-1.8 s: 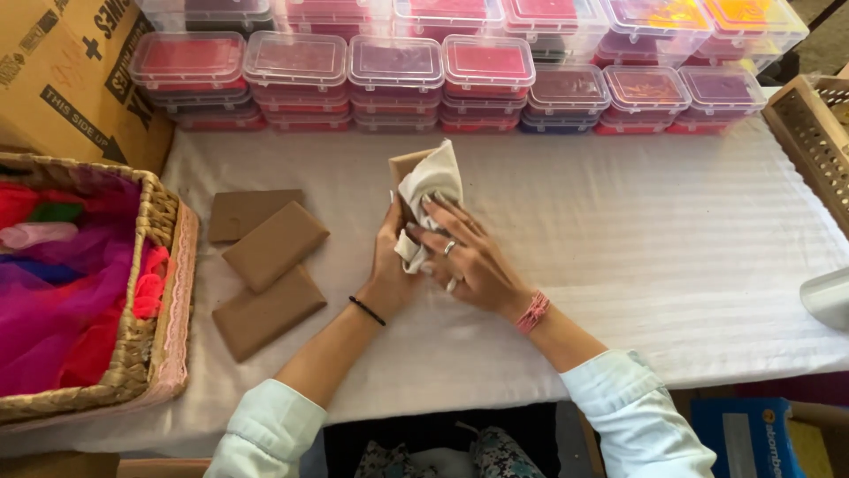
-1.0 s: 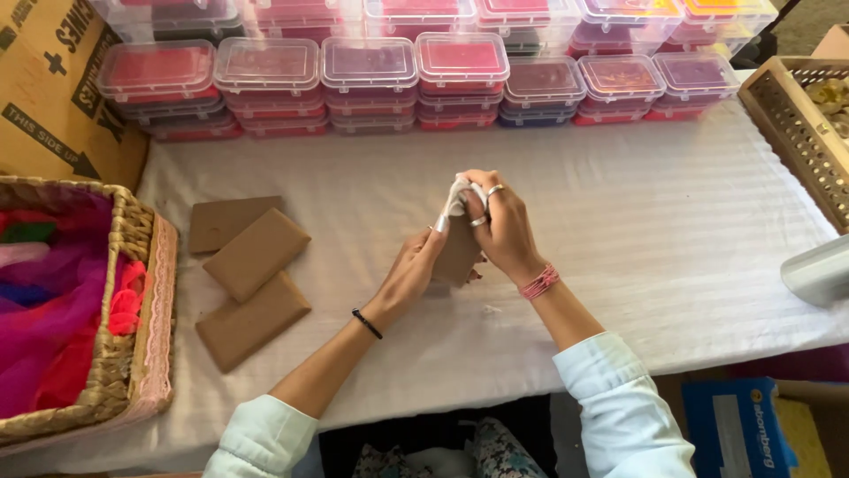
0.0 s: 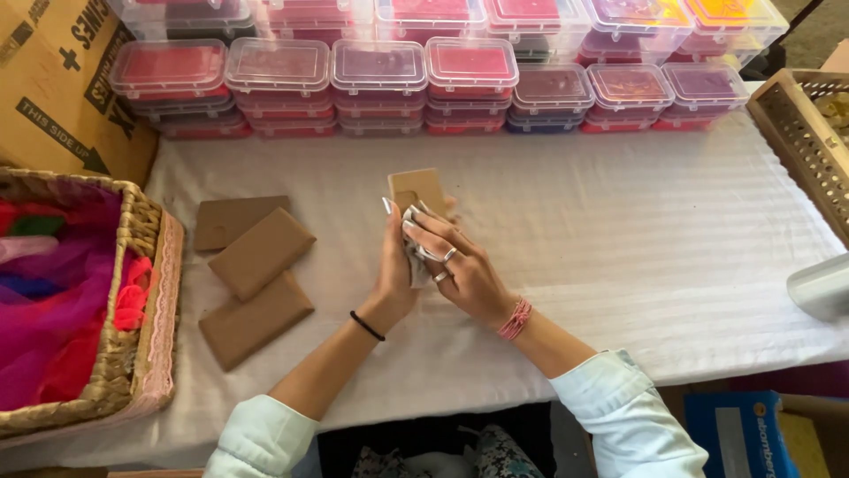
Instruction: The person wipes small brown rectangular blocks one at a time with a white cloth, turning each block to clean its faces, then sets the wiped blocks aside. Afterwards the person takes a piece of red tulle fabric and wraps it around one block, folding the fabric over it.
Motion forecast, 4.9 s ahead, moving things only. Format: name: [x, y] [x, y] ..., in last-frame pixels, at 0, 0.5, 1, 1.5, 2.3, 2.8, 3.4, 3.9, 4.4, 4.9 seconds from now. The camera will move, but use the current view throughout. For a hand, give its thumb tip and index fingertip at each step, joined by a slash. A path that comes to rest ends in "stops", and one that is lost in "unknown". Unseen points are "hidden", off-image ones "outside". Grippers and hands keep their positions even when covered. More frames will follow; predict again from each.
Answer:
white cloth: [415, 239] [457, 202] [436, 206] [425, 196] [471, 195] [442, 216] [448, 202] [448, 205] [448, 190] [445, 197]
brown rectangular block: [419, 207] [445, 236] [404, 215] [413, 223] [440, 231] [406, 218] [433, 229] [434, 228] [420, 218] [419, 221]
left hand: [388, 204]/[431, 194] [417, 216]/[451, 216] [372, 202]/[410, 196] [386, 207]/[426, 202] [424, 212]/[454, 220] [376, 200]/[404, 199] [429, 226]/[411, 185] [420, 216]/[453, 211] [395, 204]/[431, 200] [397, 204]/[446, 207]
right hand: [426, 251]/[413, 219] [465, 211]/[455, 184] [453, 248]/[437, 245] [441, 255]/[405, 219] [477, 200]/[472, 173] [450, 226]/[448, 202] [461, 222]/[456, 195] [458, 218]/[456, 187] [452, 237]/[434, 222] [435, 245]/[422, 204]

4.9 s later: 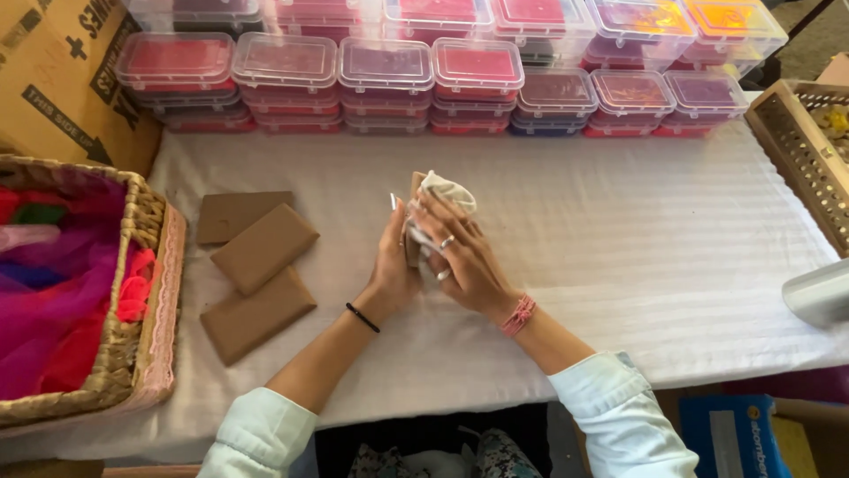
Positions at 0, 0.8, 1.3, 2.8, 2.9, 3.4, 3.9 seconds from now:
white cloth: [444, 197] [456, 216] [443, 221] [463, 210] [442, 212] [485, 190] [454, 218]
brown rectangular block: [418, 220] [426, 218] [394, 208] [441, 250] [445, 255] [439, 234] [421, 225]
left hand: [396, 204]/[445, 207] [414, 208]/[418, 199] [375, 196]/[408, 195] [421, 220]/[437, 234] [428, 223]/[442, 234] [410, 213]/[427, 223] [395, 208]/[403, 198]
right hand: [434, 244]/[421, 203] [461, 214]/[455, 188] [452, 227]/[460, 198] [444, 226]/[430, 192] [449, 221]/[440, 189] [496, 189]/[487, 180] [454, 221]/[456, 217]

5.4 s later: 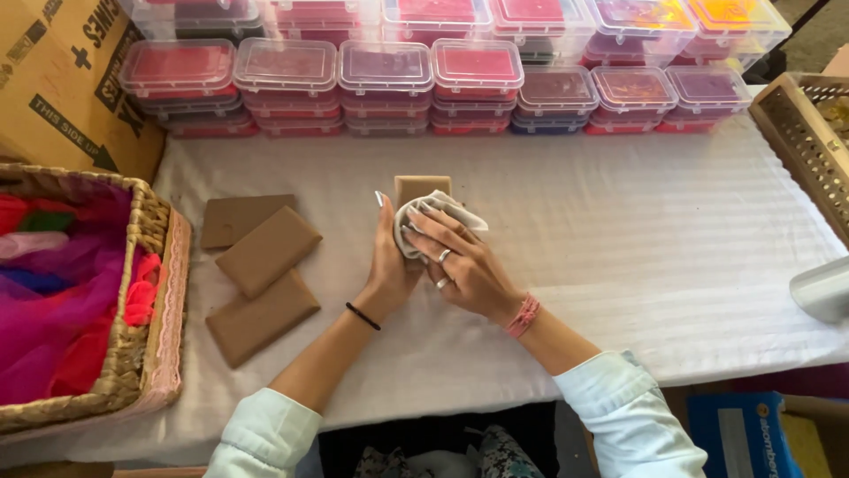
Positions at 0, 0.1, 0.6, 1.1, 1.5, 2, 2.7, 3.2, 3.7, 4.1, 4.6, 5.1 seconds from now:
white cloth: [432, 216] [441, 200] [460, 202] [451, 209] [457, 213] [541, 177] [507, 180] [451, 217] [450, 213] [431, 227] [425, 228] [437, 212]
brown rectangular block: [422, 212] [425, 225] [455, 251] [424, 221] [409, 208] [527, 167] [531, 182] [534, 194] stops
brown rectangular block: [268, 250] [268, 250] [268, 250] [268, 250] [268, 250] [273, 250] [434, 189] [436, 224] [446, 221] [452, 209] [458, 204] [455, 198]
left hand: [377, 202]/[429, 199] [390, 206]/[433, 199] [441, 219]/[460, 232] [398, 198]/[416, 213] [375, 194]/[400, 189] [346, 236]/[311, 188] [421, 203]/[376, 142] [417, 216]/[417, 196] [418, 220]/[422, 200] [406, 212]/[419, 194] [405, 208]/[426, 194] [396, 208]/[417, 193]
right hand: [442, 246]/[417, 223] [450, 241]/[420, 211] [477, 201]/[464, 186] [458, 223]/[453, 201] [458, 224]/[450, 213] [546, 182]/[543, 168] [511, 179]/[520, 159] [473, 232]/[452, 199] [473, 233]/[451, 213] [465, 248]/[432, 221] [443, 242]/[429, 225] [435, 250]/[412, 221]

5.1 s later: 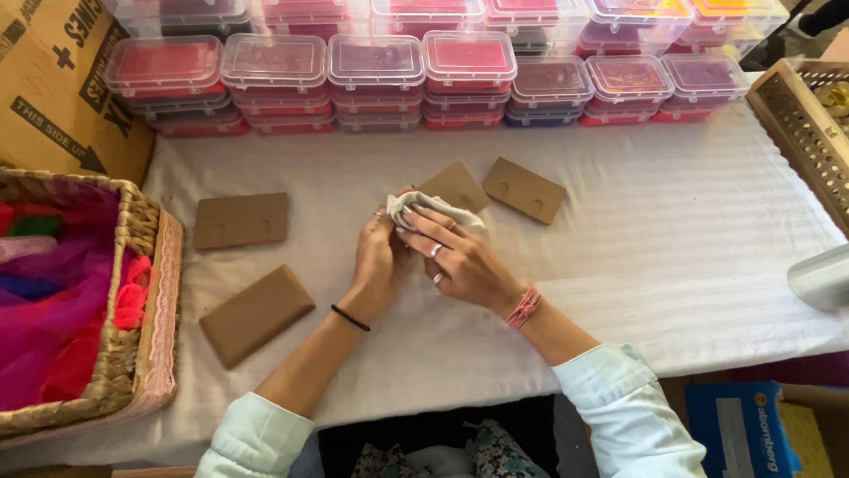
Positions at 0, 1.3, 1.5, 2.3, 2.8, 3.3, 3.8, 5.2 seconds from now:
white cloth: [430, 212] [491, 201] [416, 227] [450, 200] [442, 201] [447, 221] [460, 224] [499, 188]
brown rectangular block: [447, 198] [445, 186] [416, 214] [420, 229] [415, 243] [413, 228] [437, 255] [449, 223]
left hand: [389, 208]/[410, 193] [387, 210]/[379, 177] [358, 209]/[396, 177] [378, 202]/[427, 193] [382, 204]/[426, 206] [376, 209]/[412, 201] [422, 220]/[439, 234] [426, 223]/[429, 207]
right hand: [429, 250]/[405, 222] [474, 208]/[480, 178] [425, 261]/[420, 228] [456, 229]/[441, 203] [445, 232]/[422, 211] [459, 214]/[458, 175] [475, 214]/[461, 198] [500, 198]/[495, 175]

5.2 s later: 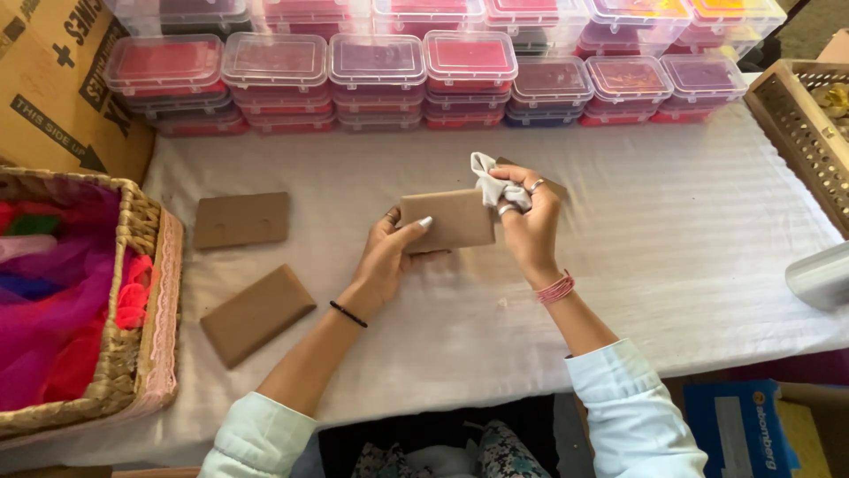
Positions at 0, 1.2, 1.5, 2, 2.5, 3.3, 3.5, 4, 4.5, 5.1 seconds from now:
white cloth: [497, 186] [431, 197] [494, 178] [519, 176] [409, 233] [442, 194] [408, 226] [426, 203] [451, 191] [470, 201]
brown rectangular block: [447, 220] [424, 198] [435, 204] [467, 177] [422, 203] [432, 239] [425, 207] [422, 232] [408, 216] [424, 223]
left hand: [424, 221]/[427, 205] [372, 197]/[411, 183] [375, 198]/[416, 185] [391, 202]/[389, 189] [389, 206]/[430, 201] [407, 218]/[435, 215] [391, 213]/[422, 212] [394, 213]/[424, 209] [382, 201]/[410, 198] [391, 218]/[403, 242]
right hand: [498, 196]/[493, 173] [442, 239]/[425, 214] [510, 180]/[497, 170] [497, 186]/[501, 169] [420, 268]/[411, 227] [453, 232]/[445, 188] [419, 271]/[405, 240] [443, 243]/[423, 222] [462, 224]/[448, 203] [480, 209]/[473, 184]

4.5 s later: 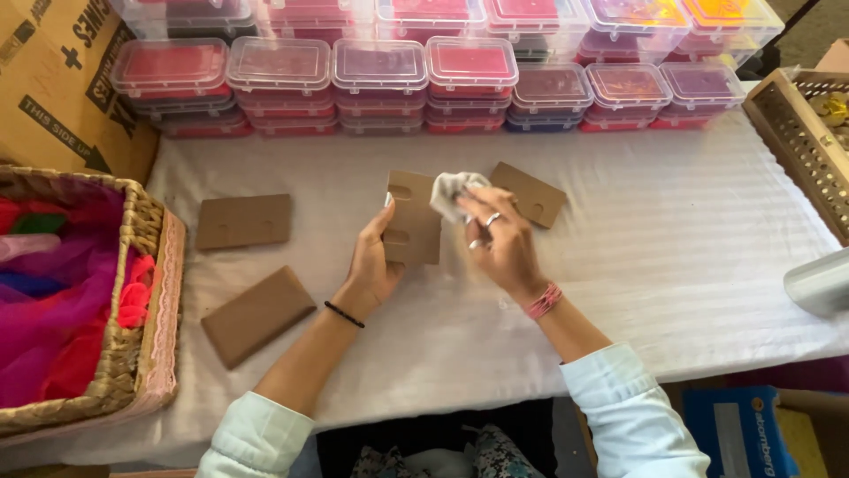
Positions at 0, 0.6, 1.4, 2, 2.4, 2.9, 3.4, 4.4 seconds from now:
white cloth: [456, 194] [474, 205] [476, 189] [415, 238] [440, 200] [465, 190] [458, 200] [484, 210]
brown rectangular block: [413, 218] [428, 226] [435, 230] [420, 207] [429, 229] [421, 214] [452, 252] [412, 201]
left hand: [388, 202]/[415, 201] [396, 220]/[407, 244] [406, 218]/[406, 188] [393, 213]/[420, 215] [401, 218]/[435, 209] [387, 197]/[431, 198] [453, 237]/[458, 222] [379, 192]/[416, 183]
right hand: [466, 227]/[453, 206] [484, 213]/[478, 188] [478, 209]/[476, 186] [445, 260]/[424, 240] [465, 237]/[441, 211] [481, 224]/[463, 204] [468, 209]/[461, 183] [494, 195]/[495, 223]

